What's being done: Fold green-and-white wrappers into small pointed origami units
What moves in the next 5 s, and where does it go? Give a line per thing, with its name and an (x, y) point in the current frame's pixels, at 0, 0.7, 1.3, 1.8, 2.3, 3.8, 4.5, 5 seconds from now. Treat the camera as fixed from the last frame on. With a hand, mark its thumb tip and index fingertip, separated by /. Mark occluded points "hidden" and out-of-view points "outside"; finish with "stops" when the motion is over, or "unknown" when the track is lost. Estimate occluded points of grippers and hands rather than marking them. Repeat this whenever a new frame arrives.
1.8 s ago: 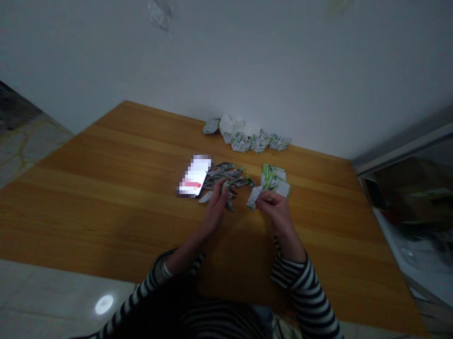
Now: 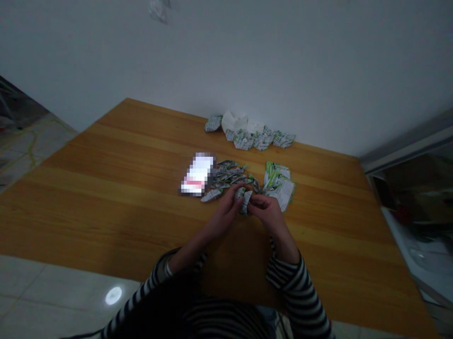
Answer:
left hand: (243, 199)/(247, 186) (244, 199)/(249, 187) (248, 205)/(252, 189) (248, 206)/(254, 192) (240, 194)/(238, 179) (240, 197)/(242, 178) stops
right hand: (246, 206)/(245, 204) (247, 208)/(246, 205) (246, 208)/(246, 206) (243, 208)/(246, 213) (254, 199)/(251, 197) (251, 203)/(250, 200) stops

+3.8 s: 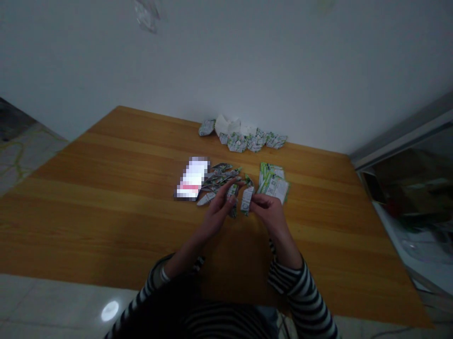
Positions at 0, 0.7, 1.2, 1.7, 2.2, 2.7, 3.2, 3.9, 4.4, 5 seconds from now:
stack of nested green-and-white origami units: (232, 195) (234, 195) (233, 195) (238, 199) (235, 198) (235, 198) (242, 202) (241, 204) (217, 190) (221, 191)
folded green-and-white wrapper unit: hidden hidden hidden (250, 185) (250, 185) (250, 185) (250, 185) (250, 185) (251, 181) (256, 174)
left hand: (235, 199)/(236, 180) (237, 202)/(238, 181) (236, 201)/(236, 180) (241, 207)/(246, 187) (240, 207)/(238, 186) (241, 207)/(241, 191) (243, 209)/(248, 195) unknown
right hand: (246, 204)/(245, 202) (244, 205)/(243, 203) (244, 206)/(243, 202) (242, 212)/(242, 208) (242, 212)/(239, 209) (243, 211)/(240, 209) (242, 211)/(239, 208) (240, 215)/(237, 210) (252, 186)/(251, 186) (257, 179)/(257, 181)

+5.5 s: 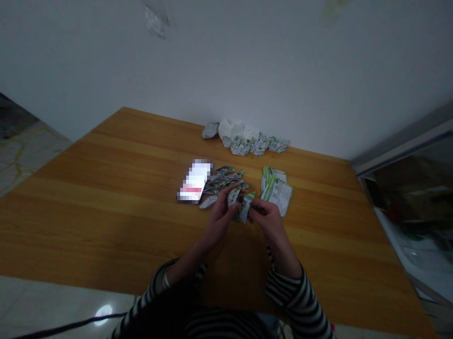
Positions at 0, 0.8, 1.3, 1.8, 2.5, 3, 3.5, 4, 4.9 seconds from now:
stack of nested green-and-white origami units: (233, 198) (242, 206) (242, 206) (210, 188) (225, 194) (236, 202) (250, 215) (225, 196) (220, 194)
folded green-and-white wrapper unit: (241, 186) (241, 186) (241, 186) (238, 186) (239, 196) (249, 203) hidden hidden hidden
folded green-and-white wrapper unit: hidden hidden hidden hidden hidden (234, 180) (234, 180) (234, 180) (243, 191)
left hand: (237, 204)/(236, 186) (248, 217)/(249, 196) (245, 212)/(246, 196) (211, 189)/(209, 180) (229, 198)/(226, 183) (242, 212)/(239, 192) (254, 225)/(257, 204) (230, 201)/(226, 186) (227, 200)/(221, 184)
right hand: (246, 208)/(246, 210) (249, 215)/(251, 220) (244, 216)/(240, 215) (241, 191)/(239, 189) (242, 199)/(241, 205) (246, 211)/(244, 212) (250, 222)/(247, 223) (249, 201)/(245, 197) (243, 192)/(244, 196)

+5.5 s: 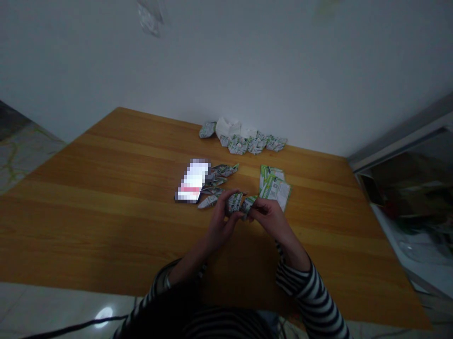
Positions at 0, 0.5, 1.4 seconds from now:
stack of nested green-and-white origami units: (234, 202) (243, 208) (206, 191)
left hand: (241, 214)/(236, 192) (247, 217)/(246, 197) (213, 194)/(204, 182)
right hand: (248, 211)/(248, 216) (247, 214)/(245, 220) (233, 168)/(230, 170)

